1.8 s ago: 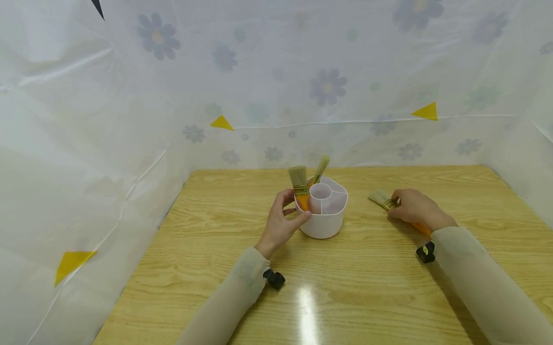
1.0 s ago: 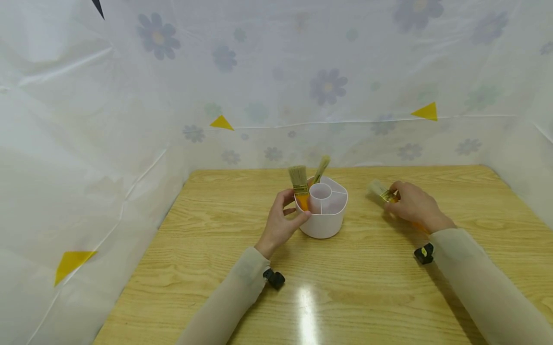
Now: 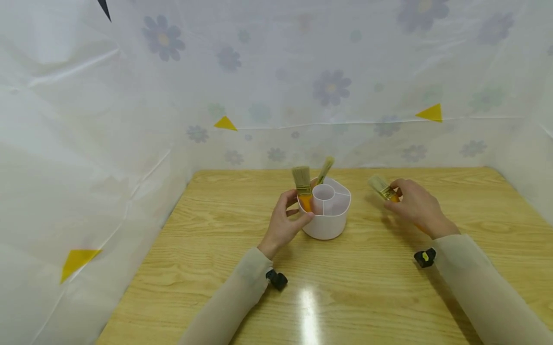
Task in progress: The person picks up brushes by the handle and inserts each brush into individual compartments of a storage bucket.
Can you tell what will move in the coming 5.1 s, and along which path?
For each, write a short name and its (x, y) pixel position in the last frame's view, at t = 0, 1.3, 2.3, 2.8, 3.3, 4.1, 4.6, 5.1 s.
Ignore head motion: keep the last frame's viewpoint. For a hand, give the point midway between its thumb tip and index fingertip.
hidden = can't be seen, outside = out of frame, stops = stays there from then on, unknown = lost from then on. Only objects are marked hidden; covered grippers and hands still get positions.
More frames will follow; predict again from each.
paintbrush with orange handle: (394, 198) (391, 197) (384, 195) (379, 194) (372, 192) (363, 189) (359, 188) (355, 186)
right hand: (389, 195) (387, 192) (380, 190) (374, 188) (368, 186) (359, 183) (355, 183) (351, 181)

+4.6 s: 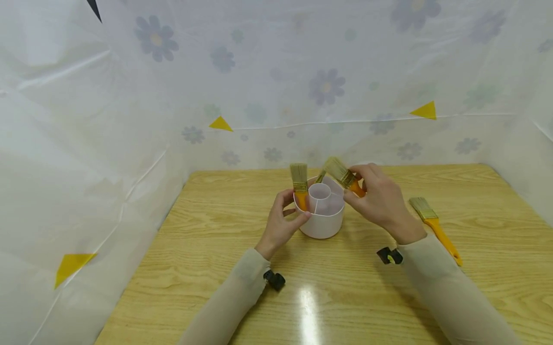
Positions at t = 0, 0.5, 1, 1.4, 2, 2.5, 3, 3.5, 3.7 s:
paintbrush with orange handle: (355, 187) (351, 185) (346, 184) (342, 182) (338, 180) (335, 179) (331, 176) stops
right hand: (351, 181) (347, 180) (343, 179) (339, 177) (335, 175) (332, 173) (327, 170) stops

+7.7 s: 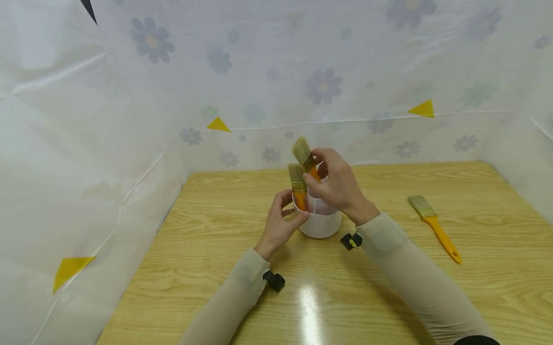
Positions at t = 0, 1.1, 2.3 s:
right hand: (311, 165) (311, 170) (314, 176)

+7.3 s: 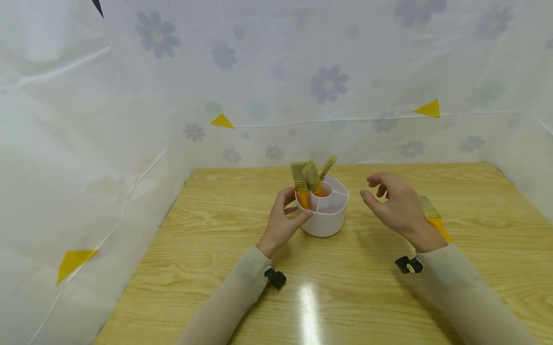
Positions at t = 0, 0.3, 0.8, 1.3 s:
right hand: (367, 188) (374, 187) (382, 185) (395, 190)

